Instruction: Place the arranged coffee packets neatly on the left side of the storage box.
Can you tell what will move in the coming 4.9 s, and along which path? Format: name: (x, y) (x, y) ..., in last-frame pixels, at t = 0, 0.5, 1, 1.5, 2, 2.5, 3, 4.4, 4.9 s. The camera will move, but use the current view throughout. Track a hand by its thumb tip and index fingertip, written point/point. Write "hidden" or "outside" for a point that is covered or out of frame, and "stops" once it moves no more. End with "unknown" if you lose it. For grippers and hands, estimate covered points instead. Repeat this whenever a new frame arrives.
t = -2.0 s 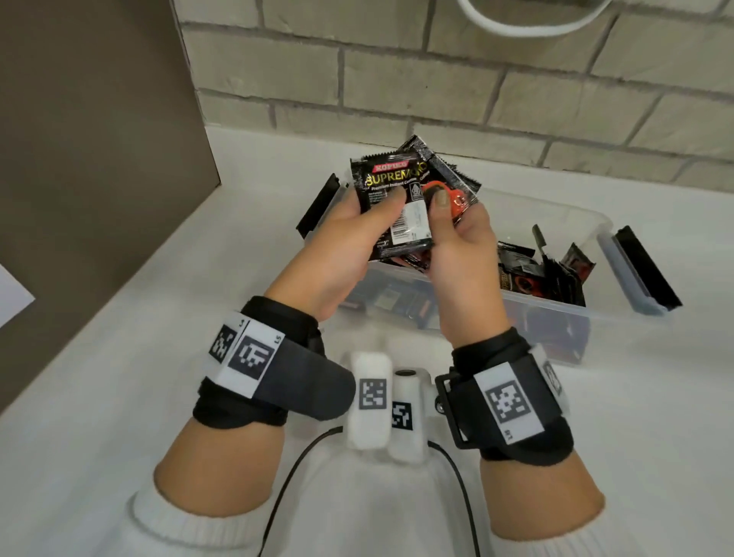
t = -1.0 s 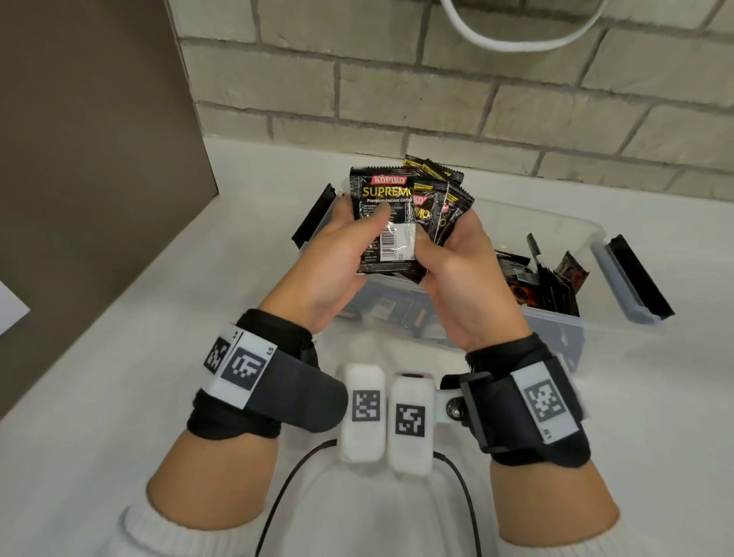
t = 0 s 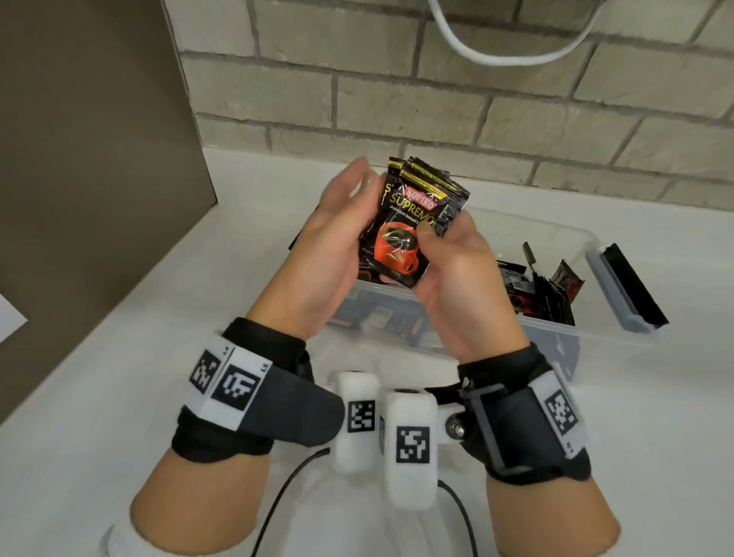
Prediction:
stack of black coffee packets: (408, 221) (359, 239) (389, 245) (387, 203) (453, 178) (439, 230) (456, 281) (484, 228) (367, 260)
left hand: (371, 175)/(371, 166) (402, 203)/(407, 215) (428, 241)/(425, 220) (392, 219)/(399, 200) (368, 202)/(357, 172) (329, 280)/(332, 248) (364, 280)/(379, 296) unknown
right hand: (414, 223)/(408, 194) (377, 240)/(411, 168) (348, 297)/(392, 182) (344, 258)/(390, 140) (453, 153)/(447, 133) (443, 208)/(442, 191) (469, 255)/(473, 236) (486, 211)/(486, 182) (375, 255)/(365, 242)

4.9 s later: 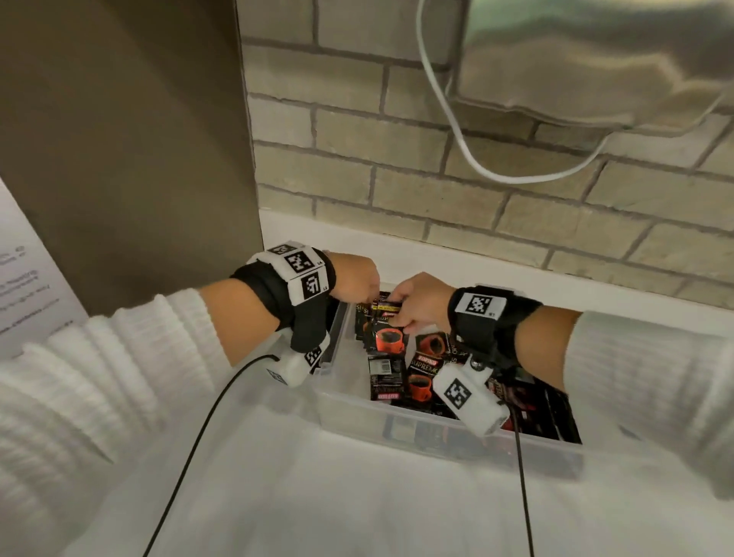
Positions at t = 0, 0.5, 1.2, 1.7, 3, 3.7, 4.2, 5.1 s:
stack of black coffee packets: (384, 327) (376, 334) (374, 340) stops
left hand: (363, 287)/(369, 300) (348, 309)/(352, 325) (347, 315)/(358, 325) (351, 327)/(374, 332) (351, 328)/(373, 344) (351, 332)/(393, 334) (344, 331)/(390, 337) (433, 318)/(439, 307)
right hand: (391, 327)/(384, 311) (399, 307)/(393, 298) (427, 350)/(421, 332) (398, 386)/(344, 375) (491, 365)/(467, 360) (428, 428)/(430, 405) (467, 426)/(445, 405) (435, 307)/(428, 265)

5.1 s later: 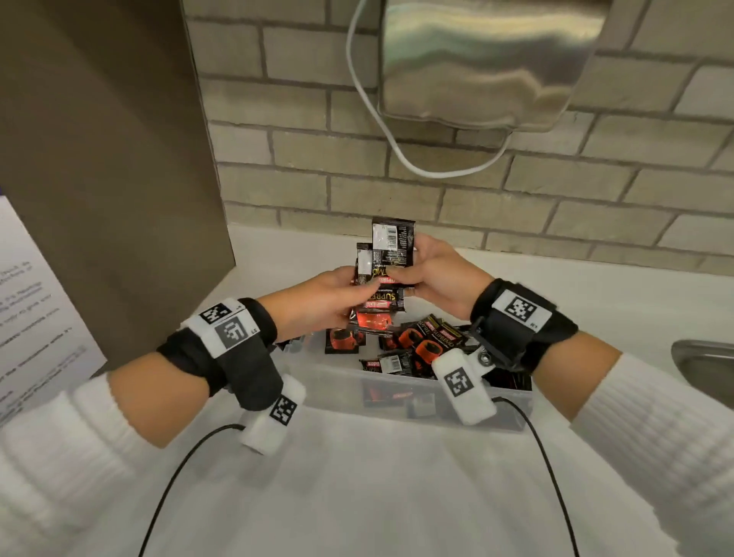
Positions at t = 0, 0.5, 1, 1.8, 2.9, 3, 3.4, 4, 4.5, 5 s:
stack of black coffee packets: (382, 273) (365, 287) (368, 303) (358, 294) (332, 334) (333, 333) (338, 348) stops
stack of black coffee packets: hidden hidden hidden hidden hidden hidden hidden (410, 345) (449, 297) (401, 274)
left hand: (385, 284)/(391, 279) (355, 285)/(349, 262) (371, 299)/(372, 297) (354, 295)/(355, 269) (328, 346)/(330, 334) (320, 345)/(327, 331) (319, 346)/(328, 338) (314, 341)/(342, 315) (321, 345)/(338, 318) (389, 283)/(394, 273)
right hand: (387, 278)/(379, 248) (417, 289)/(397, 276) (380, 301)/(374, 298) (365, 290)/(358, 282) (342, 340)/(341, 335) (342, 339)/(347, 337) (384, 346)/(374, 328) (433, 376)/(400, 329) (444, 308)/(444, 283) (397, 277)/(397, 269)

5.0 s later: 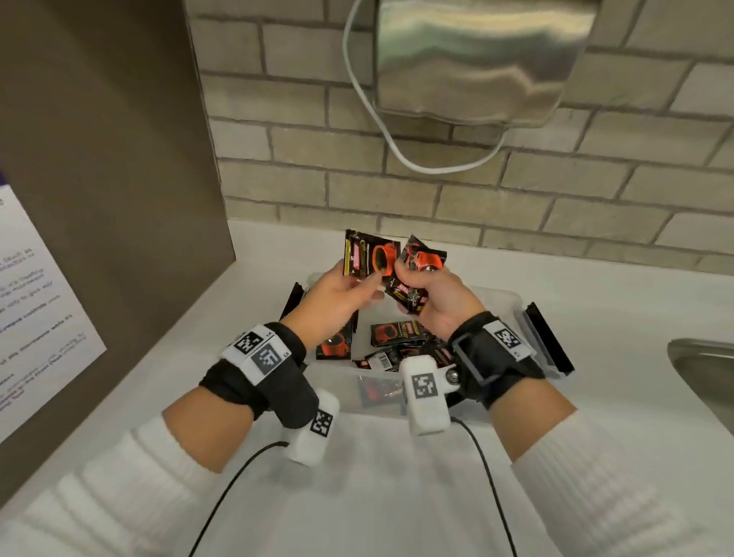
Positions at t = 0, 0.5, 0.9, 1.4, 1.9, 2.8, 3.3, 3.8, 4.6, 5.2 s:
stack of black coffee packets: (393, 266) (372, 284) (379, 288) (368, 290) (353, 280) (366, 308) (360, 305) (351, 303) (355, 293) (336, 287)
left hand: (381, 275)/(386, 265) (354, 293)/(360, 282) (357, 293)/(365, 284) (362, 292)/(356, 272) (350, 285)/(353, 271) (361, 280)/(377, 289) (365, 277)/(391, 324) (369, 257)/(366, 266) (366, 268)/(383, 294) (330, 295)/(335, 284)
right hand: (390, 269)/(390, 262) (367, 303)/(383, 275) (376, 288)/(380, 274) (390, 283)/(391, 264) (365, 282)/(367, 277) (394, 295)/(368, 278) (367, 291)/(362, 294) (354, 289)/(364, 270) (353, 321)/(349, 260) (338, 274)/(338, 275)

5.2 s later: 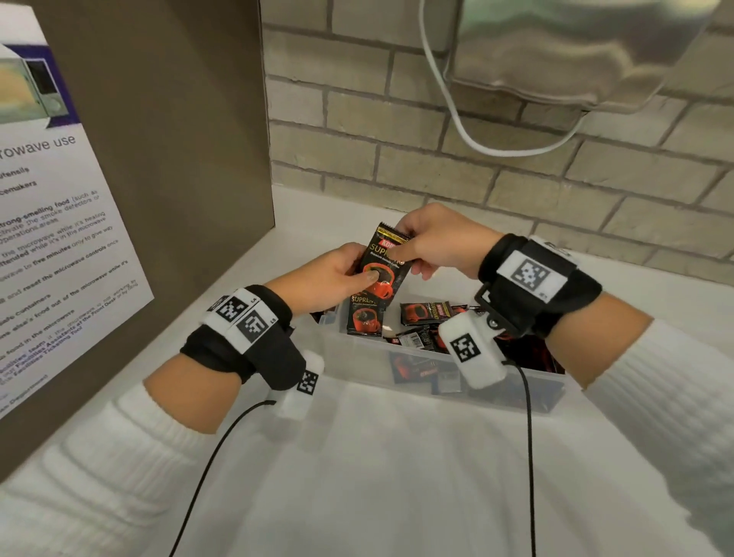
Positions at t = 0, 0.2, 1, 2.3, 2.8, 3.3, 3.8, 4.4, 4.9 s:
stack of black coffee packets: (383, 264) (379, 314) (361, 315) (370, 319) stops
stack of black coffee packets: hidden hidden hidden (417, 324) (462, 291) (431, 294) (404, 257) (404, 263) (392, 248)
left hand: (377, 272)/(382, 261) (347, 284)/(341, 268) (346, 294)/(340, 269) (349, 294)/(346, 282) (343, 294)/(341, 286) (449, 262)/(454, 274) (399, 250)/(408, 252) (394, 258)/(398, 249) (386, 234)/(376, 218)
right hand: (389, 251)/(388, 252) (382, 304)/(380, 298) (370, 303)/(376, 300) (432, 362)/(419, 317) (471, 297)/(469, 285) (438, 304)/(411, 264) (434, 260)/(445, 232) (445, 276)/(446, 267) (408, 279)/(400, 278)

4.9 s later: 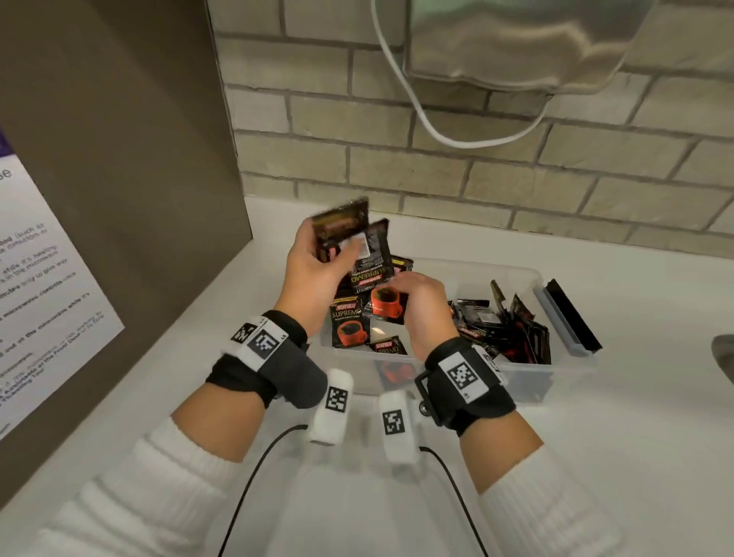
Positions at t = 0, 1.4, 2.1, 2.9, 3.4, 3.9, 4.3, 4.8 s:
stack of black coffee packets: (365, 253) (374, 255) (385, 257) (378, 272) (376, 281) (374, 274) (381, 260) (368, 264)
left hand: (357, 240)/(345, 225) (380, 274)/(376, 240) (363, 244)/(363, 239) (398, 251)/(418, 257) (389, 242)/(416, 269) (397, 245)/(410, 254) (393, 263)/(388, 249) (371, 271)/(361, 247)
right hand: (386, 282)/(377, 283) (413, 252)/(384, 269) (402, 274)/(433, 242) (383, 264)/(397, 243) (365, 321)/(378, 233) (361, 302)/(371, 234) (377, 302)/(380, 211) (371, 267)/(372, 258)

